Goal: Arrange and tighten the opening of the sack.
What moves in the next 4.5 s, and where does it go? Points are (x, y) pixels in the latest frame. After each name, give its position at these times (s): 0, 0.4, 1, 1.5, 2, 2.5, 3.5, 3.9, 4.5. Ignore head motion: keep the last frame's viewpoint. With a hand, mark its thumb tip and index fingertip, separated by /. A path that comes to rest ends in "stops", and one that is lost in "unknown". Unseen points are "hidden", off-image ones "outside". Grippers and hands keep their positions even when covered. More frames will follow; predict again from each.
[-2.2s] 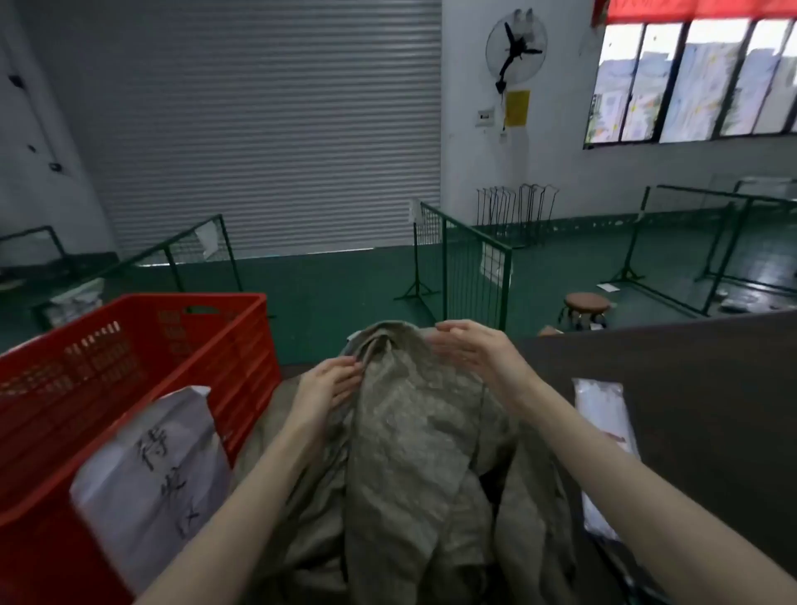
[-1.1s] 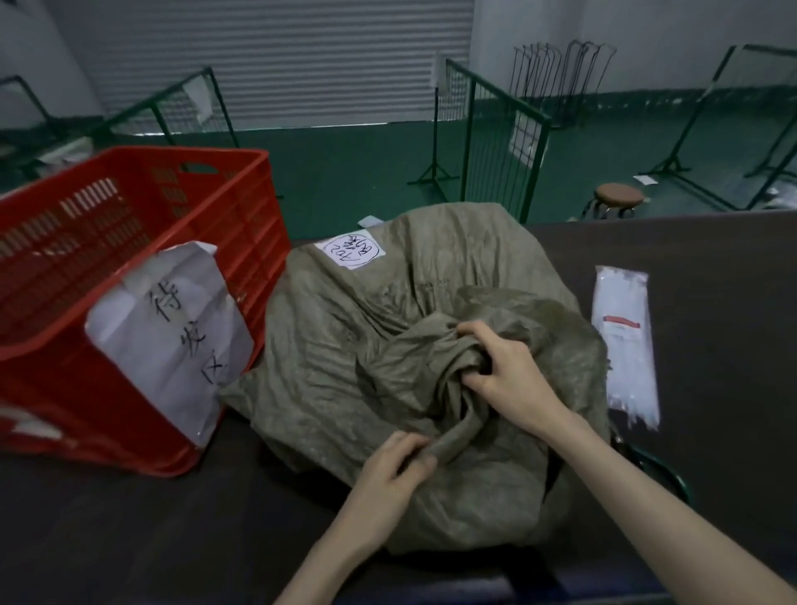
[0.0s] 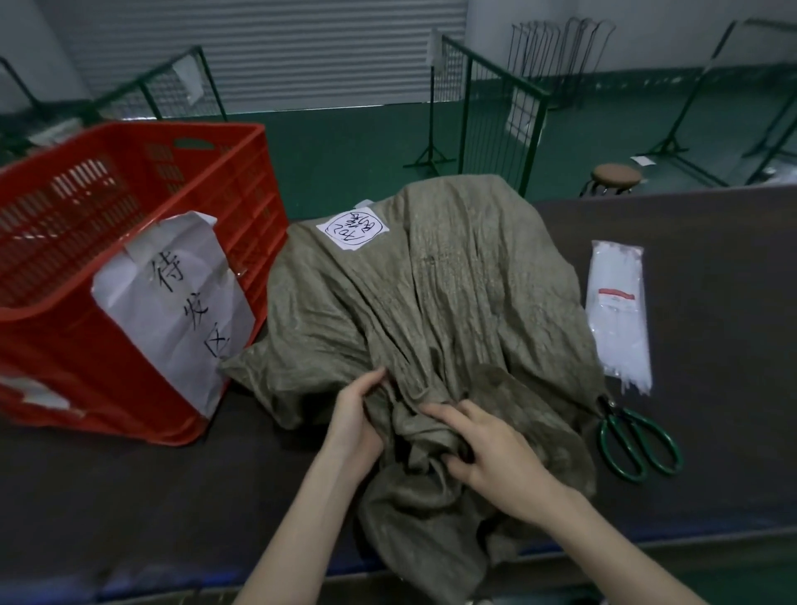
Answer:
left hand: (387, 369)/(412, 363) (415, 382)/(423, 384) (408, 383)/(420, 384) (424, 348)/(455, 369) (435, 373)/(442, 376) (433, 358)/(460, 369) (448, 372)/(458, 380) (440, 350)/(467, 365) (436, 374)/(447, 375)
right hand: (440, 458)/(417, 401) (421, 486)/(393, 434) (427, 385)/(433, 343) (424, 416)/(411, 383) (454, 422)/(433, 393) (444, 409)/(445, 365) (486, 380)/(497, 340) (438, 418)/(436, 361) (485, 389)/(468, 375)

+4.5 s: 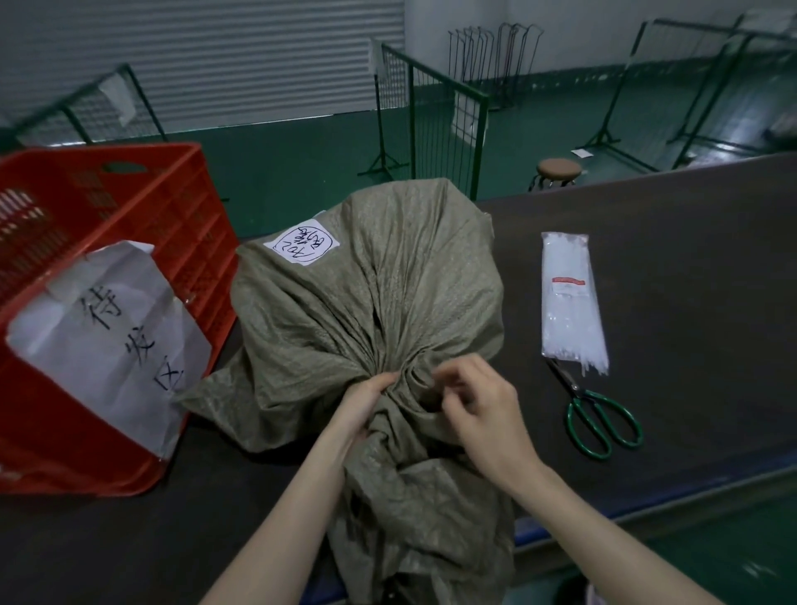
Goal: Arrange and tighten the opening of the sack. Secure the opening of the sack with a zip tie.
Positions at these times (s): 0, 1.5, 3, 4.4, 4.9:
gray-green woven sack: (377, 349) (377, 348) (378, 355) (384, 344) (379, 324)
left hand: (402, 381)/(413, 380) (415, 391)/(424, 394) (422, 393)/(431, 393) (420, 372)/(414, 371) (407, 347)/(398, 347)
right hand: (449, 391)/(431, 379) (439, 421)/(439, 415) (429, 442)/(414, 414) (590, 363)/(597, 368) (562, 373)/(567, 373)

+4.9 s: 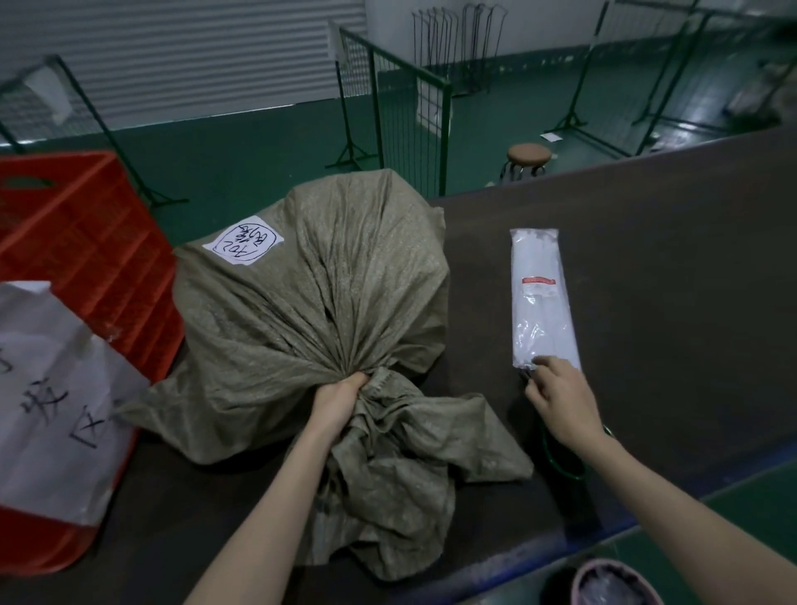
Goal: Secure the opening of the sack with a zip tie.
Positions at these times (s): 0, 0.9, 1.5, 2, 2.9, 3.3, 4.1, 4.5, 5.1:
white zip tie: hidden (459, 381) (464, 389) (460, 391) (440, 386) (455, 370) (422, 363) (404, 361) (387, 360)
left hand: (364, 374)/(357, 372) (369, 391)/(373, 391) (371, 396)/(374, 395) (371, 395)/(374, 397) (372, 396)/(372, 393) (367, 390)/(367, 394) (283, 451)/(290, 435) (280, 460)/(279, 438) (205, 433)/(193, 413)
right hand: (534, 388)/(539, 388) (432, 357)/(410, 329) (430, 376)/(417, 374) (442, 388)/(414, 392) (451, 383)/(456, 388) (412, 394)/(408, 399) (412, 381)/(393, 380) (404, 362)/(402, 359) (413, 342)/(417, 339)

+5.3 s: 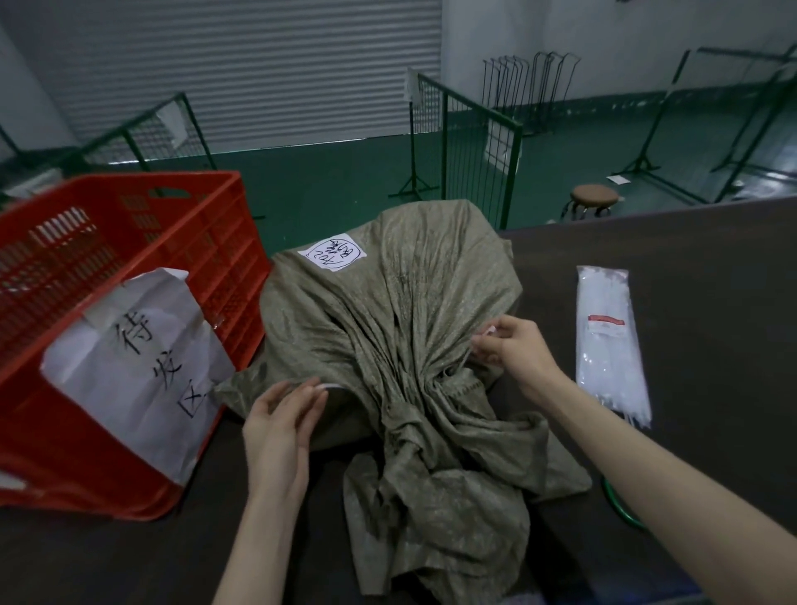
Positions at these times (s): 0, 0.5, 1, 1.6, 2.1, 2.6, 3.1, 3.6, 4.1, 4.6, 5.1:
white zip tie: (458, 372) (452, 351) (443, 321) (417, 295) (410, 299) (409, 300) (407, 299) (406, 301) (401, 309) (412, 315) (420, 327)
left hand: (305, 387)/(290, 376) (355, 342)/(356, 339) (396, 306)/(398, 312) (396, 307)/(400, 308) (394, 308)/(396, 310) (393, 308)/(395, 310) (391, 309)/(393, 308) (392, 309)/(394, 311) (391, 309)/(392, 309) (401, 312)/(402, 315) (405, 321)/(404, 326)
right hand: (472, 343)/(479, 340) (467, 297)/(471, 303) (441, 281)/(438, 284) (425, 292)/(423, 296) (420, 295)/(415, 300) (418, 297)/(413, 301) (418, 296)/(414, 302) (414, 298)/(410, 307) (404, 309)/(406, 318) (417, 291)/(423, 307) (410, 303)/(424, 317)

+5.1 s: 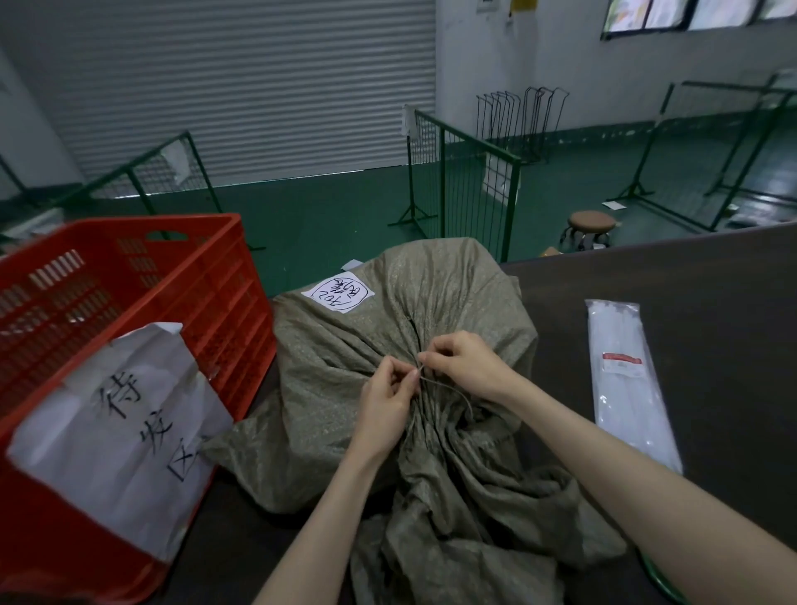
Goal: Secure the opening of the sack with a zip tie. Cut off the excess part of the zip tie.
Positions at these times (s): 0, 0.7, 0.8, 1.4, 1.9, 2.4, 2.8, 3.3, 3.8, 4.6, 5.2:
white zip tie: (431, 380) (424, 376) (426, 377) (427, 382) (440, 363) (442, 366) (444, 368) (442, 355) (367, 382) (339, 429) (368, 407)
green-handled scissors: (653, 561) (653, 561) (653, 561) (653, 561) (653, 561) (653, 561) (653, 561) (653, 561) (653, 561) (653, 561) (664, 530)
left hand: (413, 373)/(414, 380) (414, 384)/(411, 391) (417, 388)/(413, 394) (423, 397)/(417, 397) (428, 403)/(419, 407) (430, 416)/(423, 418) (430, 417)/(424, 421) (438, 387)/(435, 385) (383, 385)/(392, 391) (296, 443)/(313, 436) (348, 426)/(360, 424)
right hand: (419, 354)/(434, 370) (462, 308)/(471, 329) (465, 308)/(478, 332) (422, 344)/(454, 370) (455, 283)/(482, 318) (462, 275)/(485, 310) (468, 273)/(489, 313) (450, 292)/(482, 335) (478, 333)/(497, 371) (564, 447)/(560, 446) (659, 538)/(675, 521)

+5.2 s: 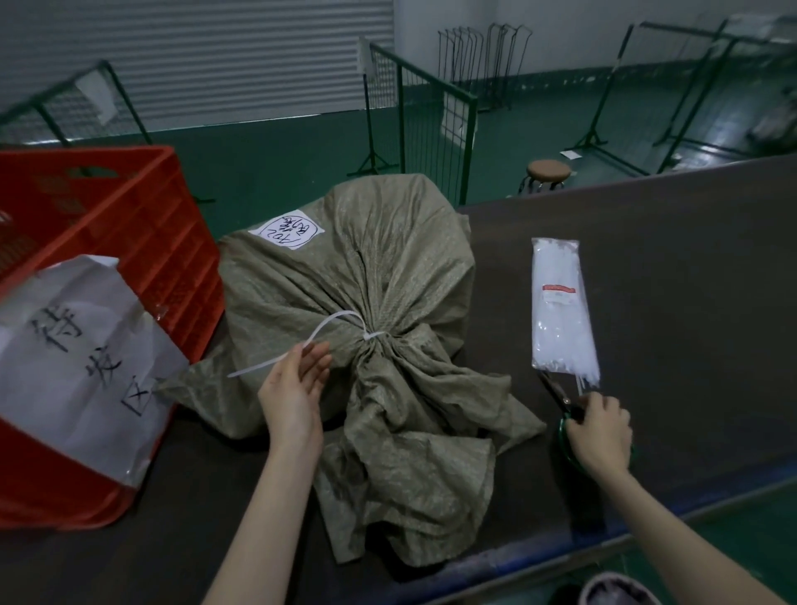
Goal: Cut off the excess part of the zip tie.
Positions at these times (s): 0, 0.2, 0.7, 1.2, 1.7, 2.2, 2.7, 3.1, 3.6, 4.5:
white zip tie: (318, 328) (325, 329) (324, 324) (316, 322) (289, 315) (290, 308) (286, 306) (291, 324) (348, 335) (419, 343)
green-handled scissors: (573, 414) (574, 416) (569, 432) (530, 359) (414, 379) (385, 381) (374, 377) (386, 383) (495, 365) (552, 416)
left hand: (299, 347)/(310, 343) (308, 348)/(319, 344) (304, 344)/(316, 341) (299, 333)/(312, 329) (268, 314)/(284, 309) (274, 305)/(291, 301) (269, 301)/(288, 303) (264, 302)/(280, 312) (328, 317)/(342, 328) (398, 324)/(411, 335)
right hand: (574, 429)/(588, 414) (576, 437)/(590, 421) (570, 443)/(579, 426) (507, 357)/(515, 341) (414, 375)/(436, 350) (403, 373)/(421, 346) (393, 365)/(406, 334) (402, 368)/(413, 339) (482, 366)/(494, 346) (551, 421)/(552, 412)

